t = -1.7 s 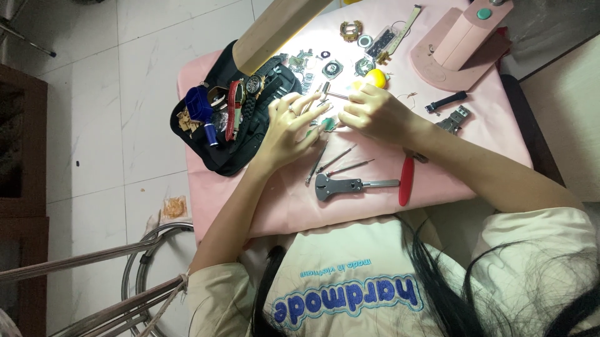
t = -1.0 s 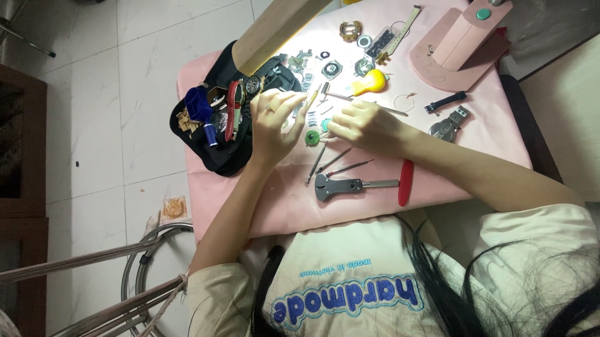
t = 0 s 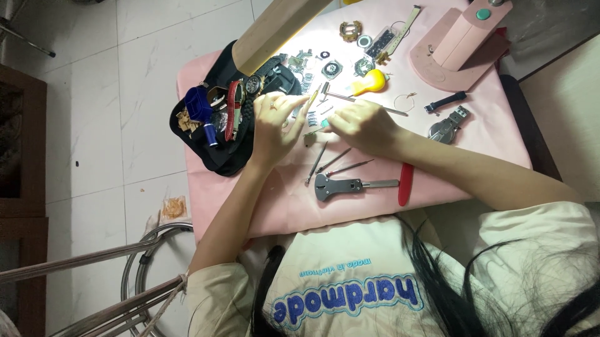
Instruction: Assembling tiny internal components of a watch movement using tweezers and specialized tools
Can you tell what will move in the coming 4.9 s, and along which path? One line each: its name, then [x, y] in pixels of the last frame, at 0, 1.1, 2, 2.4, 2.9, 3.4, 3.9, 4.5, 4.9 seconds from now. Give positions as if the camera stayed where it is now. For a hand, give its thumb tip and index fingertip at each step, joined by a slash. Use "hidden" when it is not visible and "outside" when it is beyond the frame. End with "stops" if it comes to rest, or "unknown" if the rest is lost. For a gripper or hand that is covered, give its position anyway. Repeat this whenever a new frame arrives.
round green circuit board: [311, 138] [316, 108] [331, 115] [330, 120] [330, 112] [327, 118] [329, 101] [341, 77] [323, 105]
metal tweezers: [323, 129] [338, 103] [346, 106] [344, 111] [344, 104] [342, 108] [346, 95] [361, 73] [341, 99]
left hand: [305, 109]/[308, 98] [312, 110]/[315, 93] [291, 104]/[298, 88] [293, 103]/[298, 90] [292, 103]/[298, 90] [298, 108]/[301, 95] [304, 111]/[308, 99] [295, 105]/[300, 98] [330, 123]/[330, 118]
right hand: [323, 129]/[332, 121] [340, 100]/[346, 95] [348, 101]/[351, 98] [345, 106]/[345, 102] [346, 100]/[348, 97] [344, 104]/[345, 103] [344, 94]/[349, 93] [358, 71]/[367, 75] [340, 99]/[349, 99]

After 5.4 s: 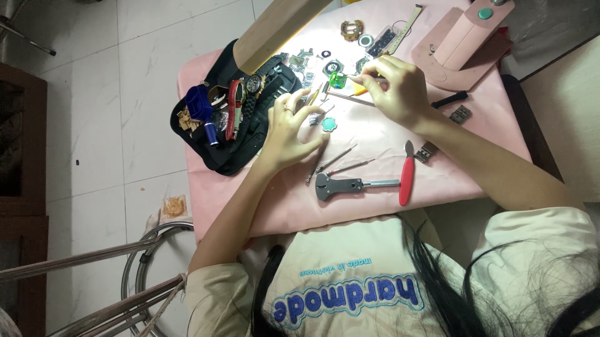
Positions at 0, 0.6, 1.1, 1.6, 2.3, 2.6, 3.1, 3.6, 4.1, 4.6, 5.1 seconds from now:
round green circuit board: [337, 81] [338, 80] [338, 80] [338, 80] [333, 88] [331, 93] [321, 108] [322, 114] [332, 124] stops
metal tweezers: [358, 78] [358, 76] [358, 76] [358, 76] [353, 83] [351, 87] [338, 102] [361, 105] [349, 132] [346, 132] [344, 135]
left hand: [327, 137]/[321, 118] [326, 137]/[321, 125] [325, 136]/[318, 123] [325, 136]/[318, 123] [325, 136]/[319, 124] [326, 137]/[321, 124] [319, 116]/[319, 115] [318, 115]/[323, 125] [329, 124]/[331, 130] [329, 120]/[334, 126] [330, 127]/[331, 121]
right hand: [355, 75]/[365, 79] [356, 75]/[365, 78] [356, 74]/[365, 79] [355, 74]/[365, 79] [352, 82]/[360, 81] [348, 86]/[357, 84] [336, 100]/[342, 98] [336, 128]/[339, 96] [327, 134]/[324, 113] [327, 131]/[330, 106] [326, 133]/[330, 112]

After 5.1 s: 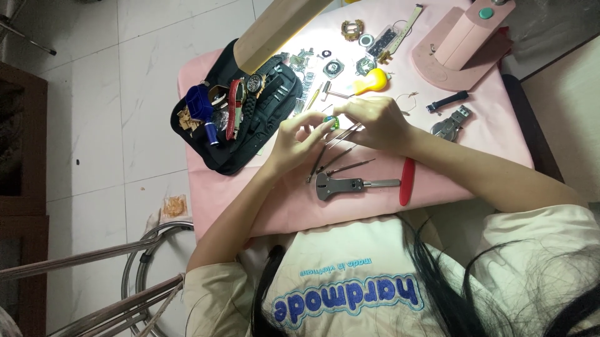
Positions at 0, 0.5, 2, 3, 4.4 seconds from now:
right hand: [326, 133]/[330, 112] [328, 137]/[334, 121] [329, 137]/[332, 124] stops

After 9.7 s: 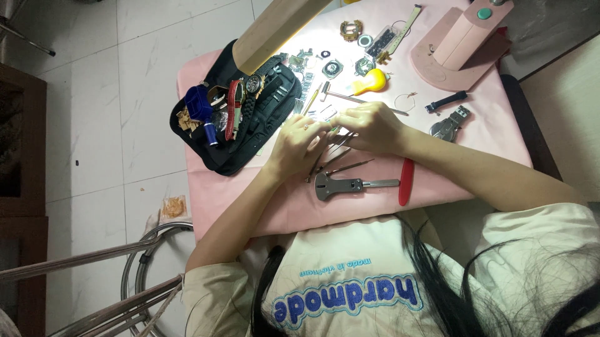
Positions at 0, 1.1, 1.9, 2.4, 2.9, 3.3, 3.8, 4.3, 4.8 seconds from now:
round green circuit board: [334, 128] [333, 126] [332, 124] [332, 124] [331, 125] [308, 105] [313, 109] [317, 111] [322, 106]
metal tweezers: [341, 140] [342, 139] [343, 137] [343, 137] [343, 136] [341, 102] [339, 106] [336, 110] [339, 104]
left hand: [328, 133]/[332, 129] [327, 131]/[330, 127] [327, 130]/[329, 126] [326, 130]/[330, 127] [322, 126]/[325, 125] [300, 105]/[308, 111] [305, 106]/[317, 118] [310, 107]/[320, 121] [297, 102]/[304, 105]
right hand: [331, 142]/[331, 124] [330, 140]/[331, 125] [330, 135]/[333, 121] [329, 134]/[333, 121] [327, 133]/[333, 121] [337, 110]/[341, 100] [334, 108]/[334, 101] [335, 110]/[339, 103] [341, 103]/[345, 100]

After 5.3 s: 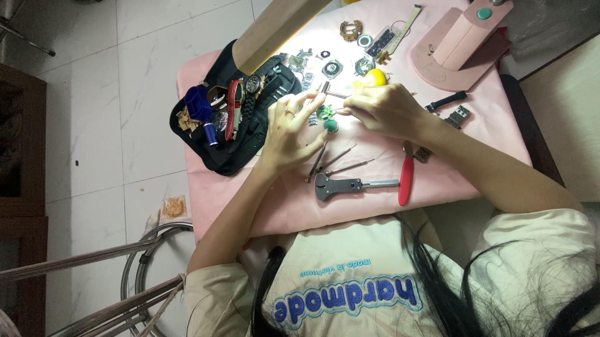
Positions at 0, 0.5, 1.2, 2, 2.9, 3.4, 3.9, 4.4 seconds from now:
round green circuit board: [325, 112] [324, 117] [325, 119] [329, 124] stops
metal tweezers: [341, 110] [339, 114] [339, 114] [344, 122] stops
left hand: [324, 134]/[325, 98] [327, 128]/[323, 108] [327, 130]/[325, 109] [328, 135]/[328, 116] [329, 134]/[331, 115] [330, 135]/[332, 113] [316, 133]/[324, 109] [321, 137]/[328, 114]

